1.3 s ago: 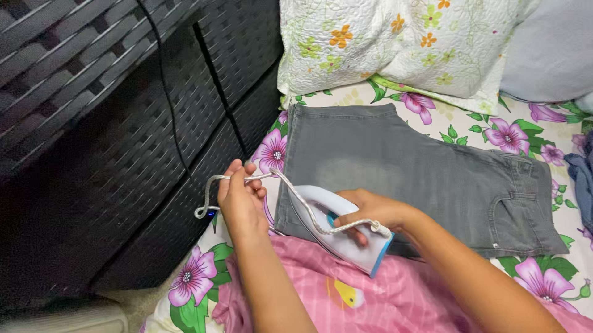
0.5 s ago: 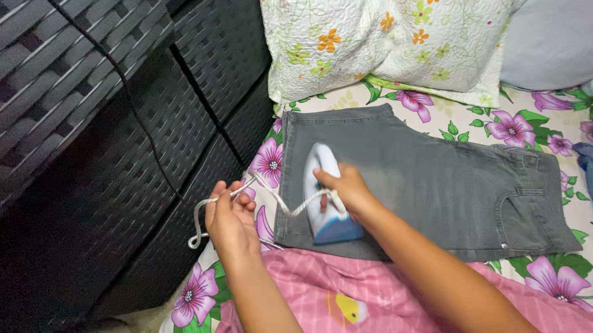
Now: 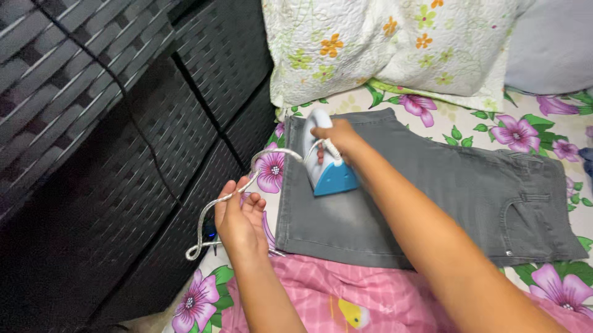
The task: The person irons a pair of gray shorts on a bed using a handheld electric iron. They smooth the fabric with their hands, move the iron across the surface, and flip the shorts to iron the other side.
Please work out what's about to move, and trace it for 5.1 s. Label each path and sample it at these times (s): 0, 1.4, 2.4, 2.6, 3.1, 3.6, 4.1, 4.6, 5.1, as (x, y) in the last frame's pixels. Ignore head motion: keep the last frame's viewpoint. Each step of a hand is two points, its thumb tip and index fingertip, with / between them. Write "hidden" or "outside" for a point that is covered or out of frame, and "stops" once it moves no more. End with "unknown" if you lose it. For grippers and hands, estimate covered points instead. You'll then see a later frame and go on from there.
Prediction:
white and blue electric iron: (326, 155) (352, 173) (357, 168) (361, 206) (357, 161) (353, 163) (354, 157) (358, 154) (344, 153)
left hand: (235, 191)/(233, 182) (244, 190)/(241, 183) (245, 189)/(241, 181) (252, 188)/(248, 181) (251, 188)/(247, 181) (252, 186)/(246, 180) (251, 187)/(246, 181) (254, 187)/(253, 178) (251, 184)/(249, 177)
right hand: (311, 133)/(315, 140) (340, 151)/(341, 154) (348, 146)/(350, 152) (355, 176)/(359, 177) (350, 132)/(352, 135) (349, 130)/(360, 138) (352, 121)/(368, 133) (348, 132)/(348, 133) (331, 132)/(331, 132)

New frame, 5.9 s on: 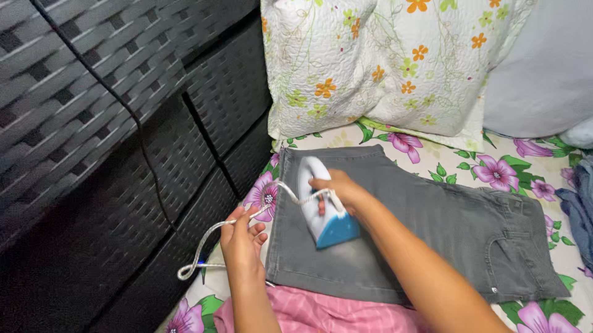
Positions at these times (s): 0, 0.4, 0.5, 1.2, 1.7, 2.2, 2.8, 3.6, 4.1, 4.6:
white and blue electric iron: (323, 203) (314, 248) (309, 227) (339, 235) (350, 233) (345, 238) (356, 225) (365, 205) (372, 233) (363, 185)
left hand: (246, 214)/(242, 208) (240, 214)/(237, 207) (236, 216)/(232, 209) (255, 211)/(252, 204) (263, 225)/(252, 216) (321, 244)/(316, 234) (351, 204)/(345, 201) (362, 187)/(357, 165) (365, 218)/(361, 190) (357, 165)/(354, 146)
right hand: (310, 182)/(311, 184) (303, 224)/(307, 226) (299, 200)/(302, 204) (333, 206)/(336, 213) (346, 197)/(348, 207) (348, 211)/(347, 213) (434, 270)/(438, 245) (422, 272)/(424, 240) stops

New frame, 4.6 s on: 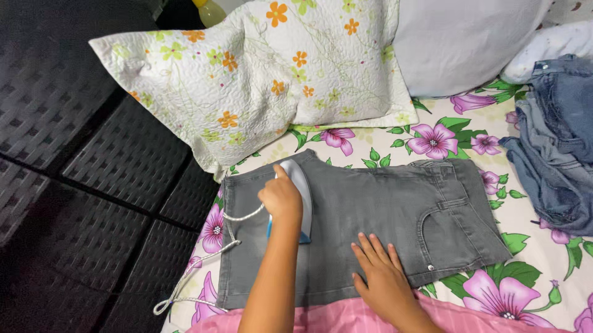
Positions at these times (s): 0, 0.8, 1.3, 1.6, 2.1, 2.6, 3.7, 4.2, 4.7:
white and blue electric iron: (294, 201) (293, 247) (296, 199) (296, 207) (297, 262) (300, 256) (298, 194) (291, 241) (330, 247)
left hand: (282, 184)/(273, 166) (288, 227)/(281, 205) (285, 185)/(277, 164) (292, 192)/(284, 171) (292, 249)/(278, 226) (295, 238)/(283, 216) (291, 175)/(280, 163) (286, 220)/(272, 198) (322, 229)/(318, 206)
right hand: (355, 276)/(352, 242) (357, 276)/(353, 244) (356, 274)/(353, 242) (357, 273)/(354, 242) (357, 272)/(356, 243) (358, 275)/(356, 246) (353, 273)/(356, 239) (360, 273)/(362, 246) (371, 302)/(371, 273)

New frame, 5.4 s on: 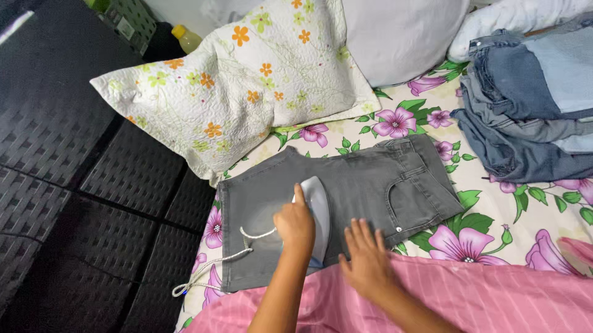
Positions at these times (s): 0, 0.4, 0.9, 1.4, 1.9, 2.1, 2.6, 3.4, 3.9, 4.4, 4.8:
white and blue electric iron: (311, 219) (310, 211) (302, 207) (303, 212) (299, 192) (300, 211) (296, 196) (296, 194) (301, 229) (306, 204) (308, 203)
left hand: (300, 209)/(294, 186) (298, 200)/(291, 176) (289, 189)/(279, 174) (296, 198)/(282, 182) (288, 181)/(271, 161) (293, 195)/(278, 178) (284, 184)/(272, 164) (283, 181)/(271, 163) (300, 216)/(296, 192) (297, 187)/(290, 169) (303, 186)/(292, 168)

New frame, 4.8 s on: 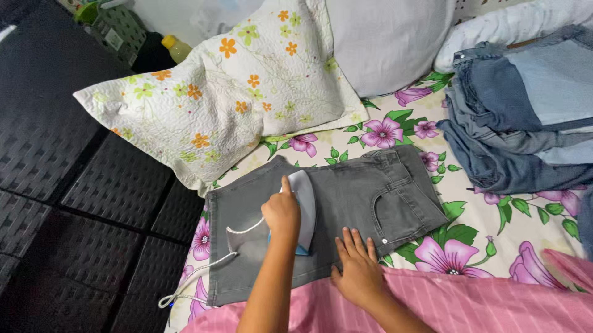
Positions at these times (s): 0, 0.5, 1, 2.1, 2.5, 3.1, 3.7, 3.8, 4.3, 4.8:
white and blue electric iron: (298, 211) (300, 208) (291, 239) (322, 250) (301, 256) (302, 234) (303, 218) (305, 217) (300, 214) (310, 219)
left hand: (293, 193)/(283, 175) (297, 193)/(289, 174) (286, 231)/(289, 206) (347, 247)/(323, 232) (327, 247)/(299, 241) (317, 210)/(293, 218) (316, 193)/(295, 202) (322, 202)/(299, 203) (317, 199)/(293, 200) (331, 207)/(307, 203)
right hand: (334, 268)/(338, 236) (335, 268)/(339, 236) (341, 268)/(344, 241) (389, 265)/(389, 228) (384, 267)/(383, 229) stops

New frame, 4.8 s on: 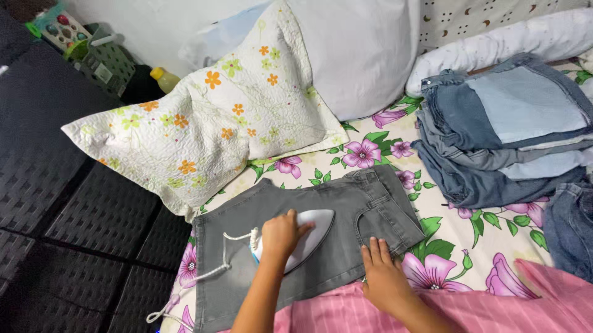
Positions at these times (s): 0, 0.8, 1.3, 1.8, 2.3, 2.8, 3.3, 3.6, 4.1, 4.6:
white and blue electric iron: (294, 238) (309, 235) (311, 244) (324, 217) (324, 220) (316, 247) (315, 244) (336, 266) (337, 256) (339, 264)
left hand: (313, 226)/(291, 223) (328, 221)/(307, 216) (329, 228)/(306, 225) (342, 201)/(319, 199) (342, 204)/(320, 203) (319, 224)/(310, 216) (272, 263)/(275, 255) (268, 289)/(272, 284) (261, 299)/(260, 300) (250, 309)/(250, 304)
right hand: (367, 284)/(366, 246) (365, 286)/(364, 246) (366, 285)/(366, 245) (368, 286)/(368, 246) (365, 287)/(367, 246) (364, 273)/(368, 243) (300, 233)/(303, 232) (321, 249)/(333, 245) (322, 240)/(327, 236) (322, 252)/(325, 247)

